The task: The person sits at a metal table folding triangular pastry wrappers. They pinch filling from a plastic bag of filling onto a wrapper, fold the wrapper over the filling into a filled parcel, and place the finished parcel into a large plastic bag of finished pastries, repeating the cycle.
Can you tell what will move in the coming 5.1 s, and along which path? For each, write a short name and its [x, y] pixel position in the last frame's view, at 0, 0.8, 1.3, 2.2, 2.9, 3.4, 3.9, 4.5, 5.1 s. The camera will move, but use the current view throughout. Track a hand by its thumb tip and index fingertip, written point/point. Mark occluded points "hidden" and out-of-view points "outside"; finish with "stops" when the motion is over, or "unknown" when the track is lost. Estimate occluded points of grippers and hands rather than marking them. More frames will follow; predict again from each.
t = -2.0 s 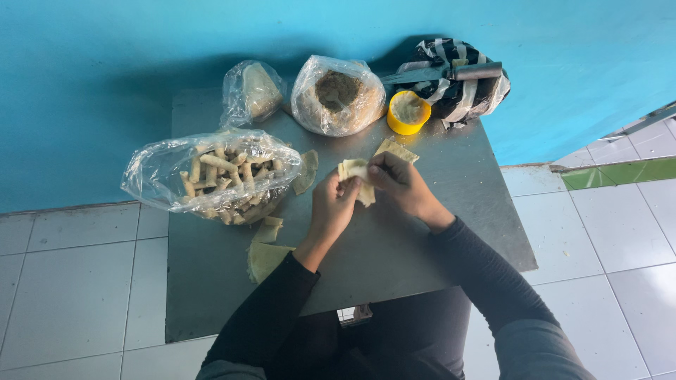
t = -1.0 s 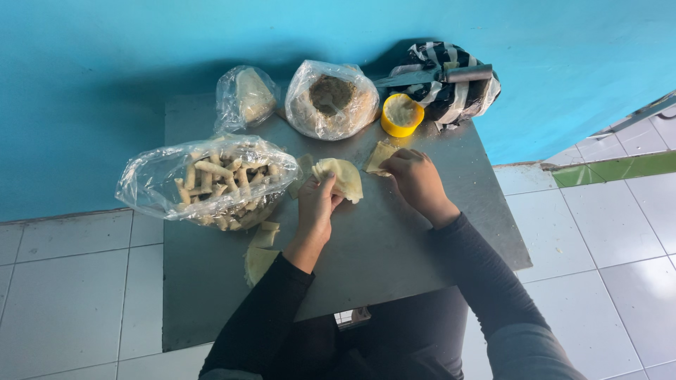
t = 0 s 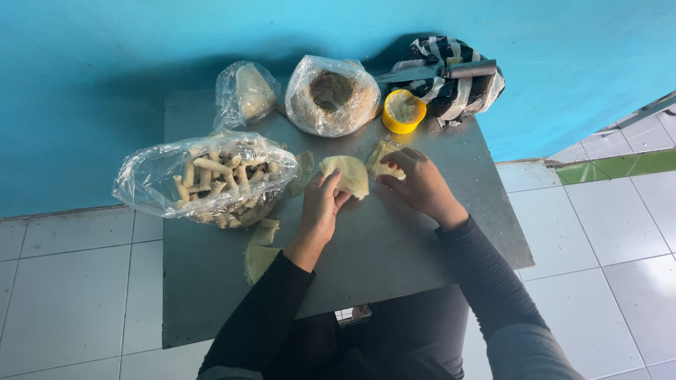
stack of pale pastry wrappers: [346, 174] [358, 175] [345, 171] [360, 173] [346, 167] [349, 169] [364, 170] [360, 173] [360, 175]
left hand: [336, 171]/[344, 169] [360, 180]/[364, 175] [340, 174]/[343, 167] [357, 186]/[367, 173] [339, 174]/[345, 167] [342, 175]/[350, 164] [336, 167]/[371, 166] [360, 180]/[362, 172] [364, 181]/[358, 174]
right hand: [378, 179]/[383, 162] [369, 191]/[368, 182] [410, 154]/[406, 148] [365, 201]/[370, 175] [404, 176]/[398, 171] [398, 185]/[393, 181] [368, 190]/[370, 176] [372, 182]/[369, 180] [375, 185]/[372, 173]

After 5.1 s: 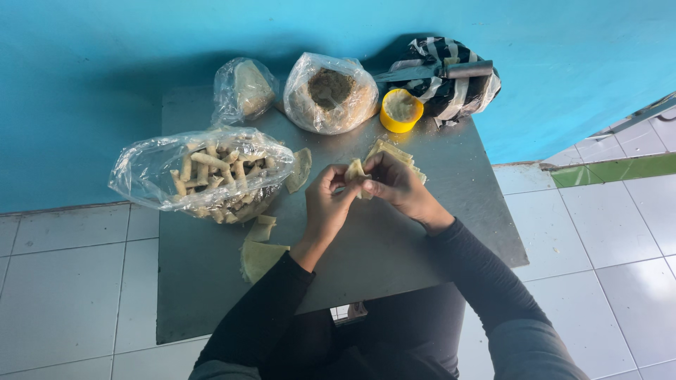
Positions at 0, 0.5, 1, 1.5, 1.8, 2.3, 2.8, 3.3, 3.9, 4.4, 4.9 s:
stack of pale pastry wrappers: [357, 174] [344, 165] [342, 165] [341, 167] [341, 168] [358, 173] [365, 171] [325, 165] [324, 190] stops
thin triangular pastry wrapper: hidden [383, 161] [395, 166] [391, 176] [390, 177] hidden hidden hidden hidden hidden hidden
thin triangular pastry wrapper: hidden hidden hidden hidden hidden hidden hidden [376, 161] [420, 150] [396, 173] [396, 182]
left hand: [361, 180]/[356, 173] [333, 167]/[334, 164] [331, 165]/[330, 159] [332, 167]/[332, 159] [333, 167]/[332, 160] [365, 185]/[366, 169] [358, 177]/[363, 172] [325, 163]/[321, 154] [399, 166]/[384, 152] [385, 174]/[381, 167] [387, 186]/[374, 179]
right hand: [372, 185]/[370, 173] [398, 148]/[384, 140] [408, 153]/[394, 142] [400, 188]/[401, 182] [399, 193]/[400, 185] [363, 202]/[374, 174] [379, 163]/[371, 172] [377, 169]/[370, 169] [427, 143]/[418, 130] [404, 159]/[404, 156] [401, 180]/[410, 170]

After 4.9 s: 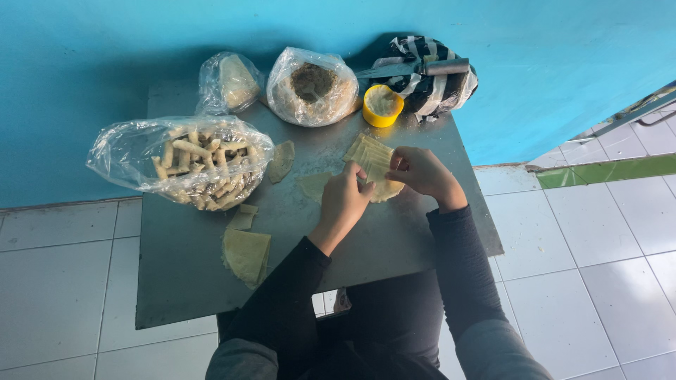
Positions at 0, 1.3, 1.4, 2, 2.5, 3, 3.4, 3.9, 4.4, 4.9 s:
stack of pale pastry wrappers: [312, 187] [364, 166] [361, 166] [375, 172] [379, 183] hidden hidden hidden hidden hidden
loose pale pastry wrapper: [281, 160] [281, 160] [281, 160] [281, 160] [281, 160] [294, 154] [357, 164] [360, 162] [364, 163] [395, 163]
left hand: [373, 183]/[361, 176] [356, 162]/[345, 150] [358, 164]/[346, 152] [364, 173]/[362, 163] [373, 188]/[363, 174] [297, 156]/[291, 153] [347, 160]/[343, 150] [361, 168]/[353, 159] [355, 163]/[353, 159] [291, 200]/[282, 191]
right hand: [388, 177]/[397, 168] [383, 161]/[371, 161] [376, 174]/[368, 161] [384, 166]/[380, 153] [390, 181]/[396, 170] [386, 158]/[396, 153] [382, 154]/[361, 148] [366, 173]/[359, 162] [368, 162]/[364, 152] [390, 167]/[387, 152]

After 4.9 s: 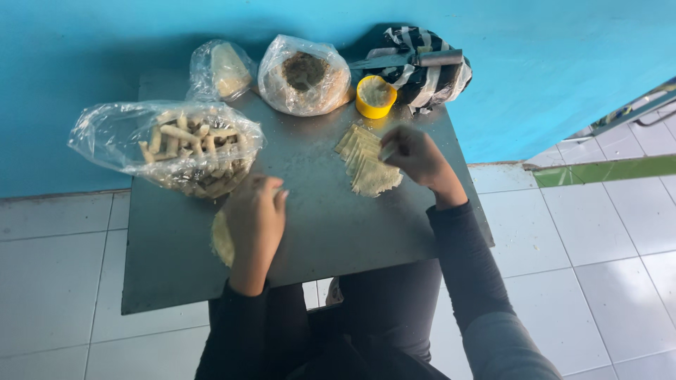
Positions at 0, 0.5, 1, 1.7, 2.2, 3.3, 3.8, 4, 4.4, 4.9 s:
loose pale pastry wrapper: [388, 154] [375, 178] [372, 170] [374, 182] hidden hidden hidden hidden hidden hidden
left hand: [284, 192]/[275, 183] [372, 175]/[367, 159] [374, 174]/[373, 167] [368, 187]/[355, 168] [375, 187]/[342, 150] [377, 186]/[345, 153] [374, 190]/[343, 157] [375, 189]/[341, 156] [377, 194]/[343, 161] [377, 197]/[344, 164]
right hand: [384, 161]/[382, 145] [379, 180]/[360, 158] [386, 163]/[379, 147] [385, 179]/[387, 175] [376, 129]/[375, 90] [396, 156]/[380, 163] [408, 176]/[372, 164] [404, 166]/[368, 158] [407, 173]/[368, 183] [390, 154]/[356, 152]

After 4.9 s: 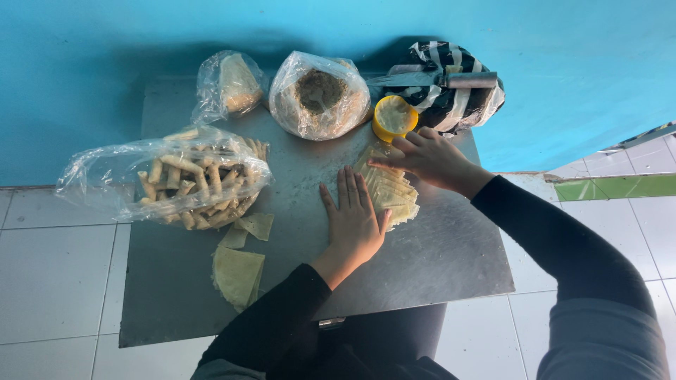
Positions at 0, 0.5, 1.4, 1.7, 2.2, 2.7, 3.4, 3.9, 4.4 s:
left hand: [388, 211]/[355, 175] [385, 209]/[355, 172] [387, 207]/[356, 171] [387, 206]/[356, 170] [387, 207]/[356, 171] [389, 204]/[358, 169] [389, 203]/[356, 167] [374, 210]/[365, 201] [374, 207]/[370, 204]
right hand: [405, 166]/[369, 163] [406, 144]/[394, 114] [405, 167]/[374, 156] [408, 159]/[371, 150] [390, 156]/[366, 139] [401, 162]/[368, 145] [414, 158]/[387, 135] [406, 216]/[383, 201] [429, 198]/[430, 187]

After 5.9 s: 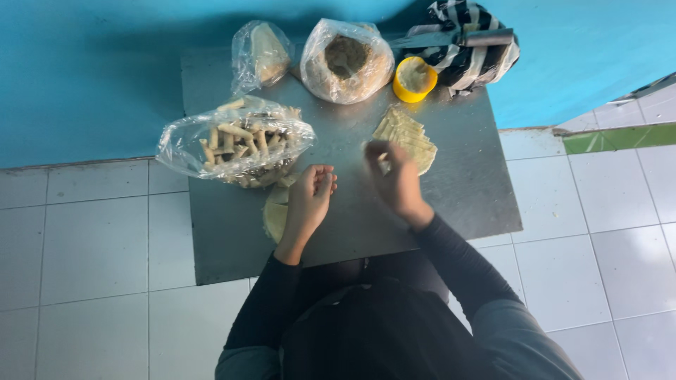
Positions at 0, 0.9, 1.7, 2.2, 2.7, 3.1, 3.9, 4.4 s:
small clear plastic spoon: hidden hidden [355, 65] [378, 166] [373, 187] [393, 172] hidden hidden
left hand: [331, 175]/[332, 170] [371, 198]/[381, 188] [349, 187]/[343, 181] [345, 187]/[338, 179] [342, 181]/[334, 173] [337, 180]/[337, 171] [358, 184]/[351, 171] [358, 193]/[354, 175]
right hand: [367, 158]/[370, 146] [345, 76]/[349, 65] [391, 60]/[380, 58] [414, 157]/[403, 156] [397, 191]/[389, 191] [424, 179]/[416, 179] [382, 185]/[384, 176] [364, 185]/[370, 167]

